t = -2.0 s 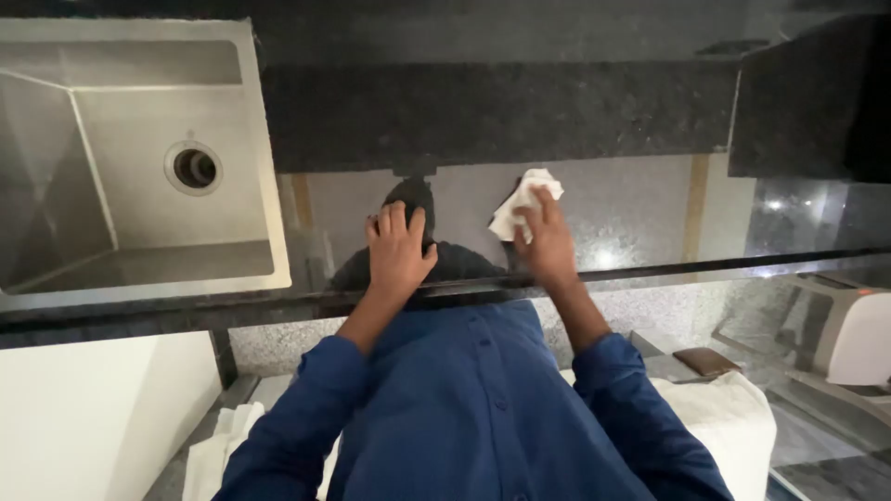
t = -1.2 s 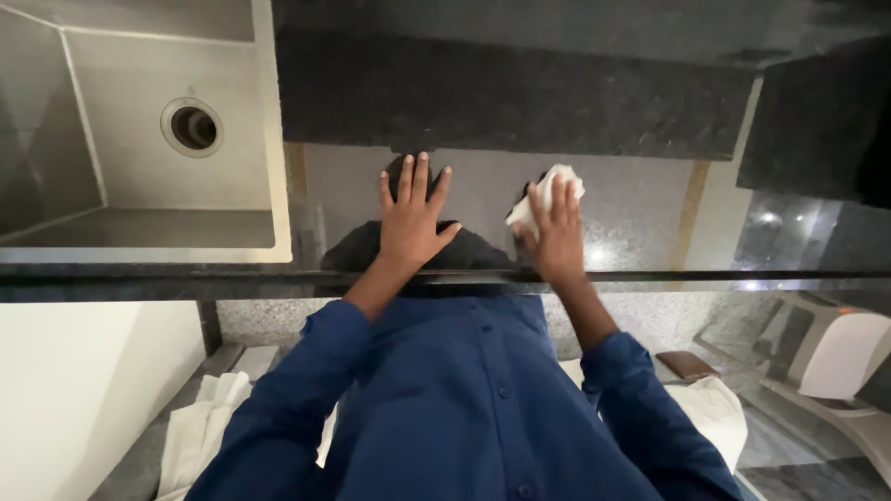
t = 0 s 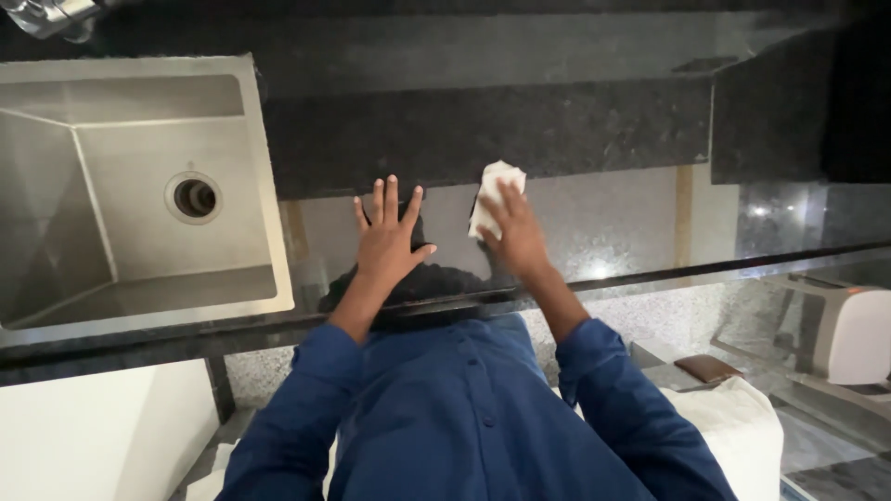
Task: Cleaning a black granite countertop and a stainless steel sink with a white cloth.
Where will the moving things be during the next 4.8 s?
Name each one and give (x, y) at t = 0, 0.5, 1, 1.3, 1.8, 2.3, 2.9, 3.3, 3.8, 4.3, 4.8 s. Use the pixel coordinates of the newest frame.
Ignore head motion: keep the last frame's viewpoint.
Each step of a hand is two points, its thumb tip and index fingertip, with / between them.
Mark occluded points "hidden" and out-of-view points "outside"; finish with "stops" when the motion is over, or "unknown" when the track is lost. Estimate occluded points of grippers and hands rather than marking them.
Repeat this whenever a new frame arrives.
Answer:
small white cleaning cloth: (497, 199) (512, 149) (519, 164) (472, 162) (482, 112) (478, 94) (514, 42) (487, 205) (449, 271) (447, 268) (457, 260)
left hand: (434, 251)/(418, 189) (432, 248)/(416, 184) (444, 207)/(423, 158) (439, 176)/(434, 140) (437, 170)/(429, 135) (436, 169)/(429, 134) (434, 166)/(424, 132) (428, 216)/(418, 179) (383, 303)/(378, 279) (381, 302)/(371, 274) (379, 301)/(365, 268)
right hand: (480, 228)/(483, 196) (498, 178)/(501, 148) (499, 197)/(502, 164) (467, 197)/(462, 166) (475, 146)/(470, 113) (480, 126)/(469, 102) (499, 77)/(495, 44) (485, 234)/(474, 218) (448, 302)/(444, 277) (449, 299)/(449, 278) (459, 281)/(457, 259)

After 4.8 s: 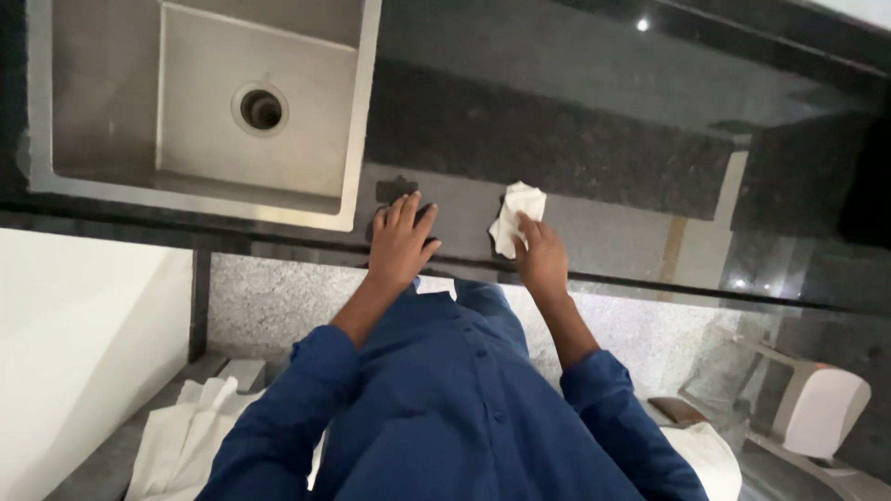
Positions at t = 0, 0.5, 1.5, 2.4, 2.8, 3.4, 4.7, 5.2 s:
small white cleaning cloth: (518, 217) (494, 223) (521, 179) (554, 168) (495, 187) (531, 188) (512, 198) (561, 183)
left hand: (436, 242)/(433, 205) (434, 241)/(431, 205) (427, 242)/(433, 204) (434, 218)/(437, 182) (437, 217)/(437, 157) (431, 223)/(426, 153) (418, 219)/(432, 164) (424, 222)/(431, 167)
right hand: (515, 238)/(519, 216) (494, 237)/(500, 207) (519, 200)/(513, 171) (546, 201)/(535, 173) (487, 214)/(473, 194) (522, 215)/(510, 193) (497, 225)/(498, 196) (528, 197)/(550, 171)

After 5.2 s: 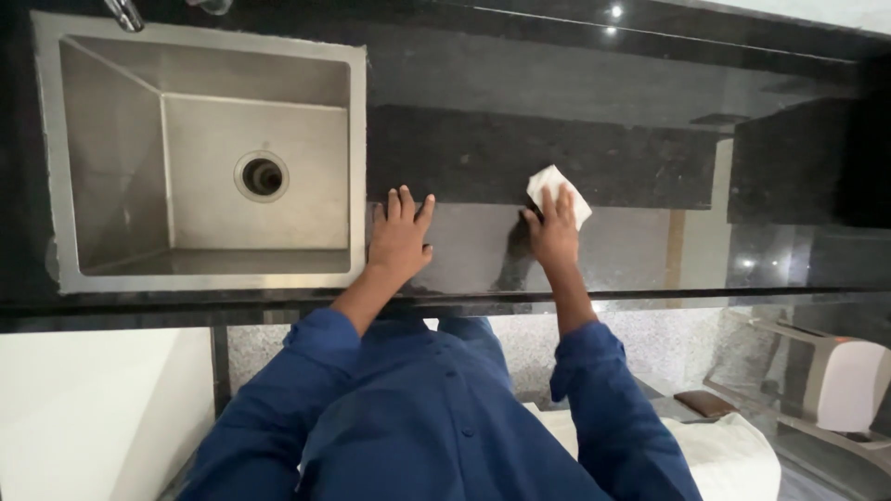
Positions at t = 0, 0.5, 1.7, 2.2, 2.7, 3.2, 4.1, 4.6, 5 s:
small white cleaning cloth: (557, 196) (479, 210) (520, 213) (479, 249) (534, 203) (468, 225) (453, 157) (452, 125) (516, 56)
left hand: (429, 249)/(430, 195) (429, 250)/(429, 194) (425, 262)/(426, 218) (424, 254)/(426, 215) (423, 265)/(425, 215) (417, 264)/(415, 216) (413, 217)/(389, 171) (401, 209)/(387, 176) (405, 217)/(392, 174)
right hand: (527, 212)/(545, 186) (458, 238)/(461, 206) (516, 232)/(508, 210) (480, 271)/(467, 249) (525, 225)/(521, 200) (469, 251)/(452, 229) (452, 194)/(439, 165) (449, 157)/(438, 129) (496, 83)/(502, 46)

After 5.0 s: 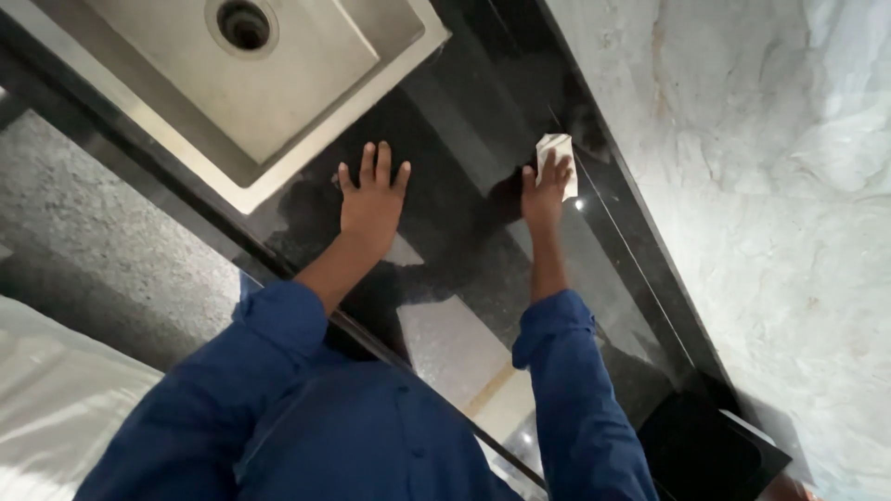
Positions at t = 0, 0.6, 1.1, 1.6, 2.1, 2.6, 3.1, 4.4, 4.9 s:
small white cleaning cloth: (555, 166) (516, 212) (480, 298) (444, 288) (460, 325) (456, 323) (455, 320) (386, 291) (394, 293)
left hand: (381, 209)/(403, 163) (406, 222)/(421, 169) (377, 242)/(397, 205) (369, 277)/(392, 252) (373, 279)/(399, 247) (366, 281)/(393, 252) (368, 270)/(392, 248) (361, 283)/(382, 260) (363, 278)/(379, 252)
right hand: (526, 169)/(552, 149) (491, 230)/(509, 203) (449, 309)/(471, 285) (410, 298)/(434, 278) (449, 337)/(458, 323) (459, 336)/(473, 326) (452, 344)/(468, 324) (391, 314)/(392, 288) (368, 303)/(379, 279)

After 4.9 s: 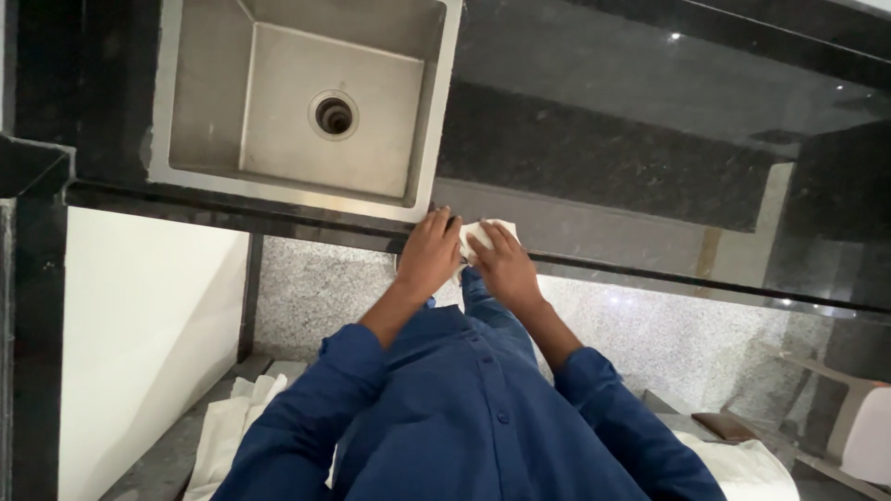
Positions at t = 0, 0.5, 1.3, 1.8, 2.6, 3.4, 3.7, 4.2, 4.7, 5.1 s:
small white cleaning cloth: (487, 241) (502, 238) (486, 201) (496, 226) (514, 230) (542, 219) (536, 205) (560, 218) (547, 231) (571, 215)
left hand: (458, 243)/(458, 218) (447, 241)/(443, 215) (447, 235)/(431, 205) (479, 259)/(477, 227) (454, 241)/(447, 213) (485, 250)/(489, 224) (484, 251)/(493, 221) (471, 250)/(483, 234) (480, 250)/(488, 234) (477, 247)/(479, 244)
right hand: (472, 260)/(469, 238) (505, 247)/(495, 227) (491, 227)/(474, 214) (496, 251)/(483, 232) (514, 234)/(526, 223) (540, 229)/(544, 217) (537, 217)/(533, 188) (569, 230)/(560, 210) (544, 241)/(548, 222) (569, 220)/(576, 207)

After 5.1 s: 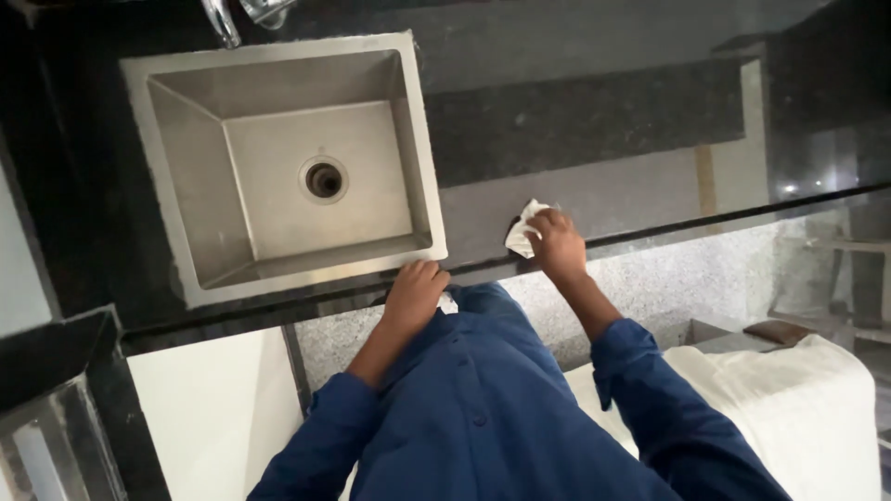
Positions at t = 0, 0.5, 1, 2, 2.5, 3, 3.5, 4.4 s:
small white cleaning cloth: (528, 228) (520, 257) (501, 230) (504, 227) (478, 186) (439, 168) (461, 129) (460, 161)
left hand: (441, 286)/(443, 282) (451, 288)/(455, 279) (456, 286)/(455, 261) (450, 282)/(449, 264) (428, 274)/(426, 253) (417, 276)/(416, 260) (413, 278)/(413, 254) (408, 256)/(388, 216)
right hand: (527, 233)/(530, 219) (511, 282)/(514, 256) (492, 254)/(488, 234) (505, 257)/(489, 231) (477, 213)/(467, 192) (439, 198)/(428, 174) (464, 156)/(452, 137) (466, 185)/(457, 155)

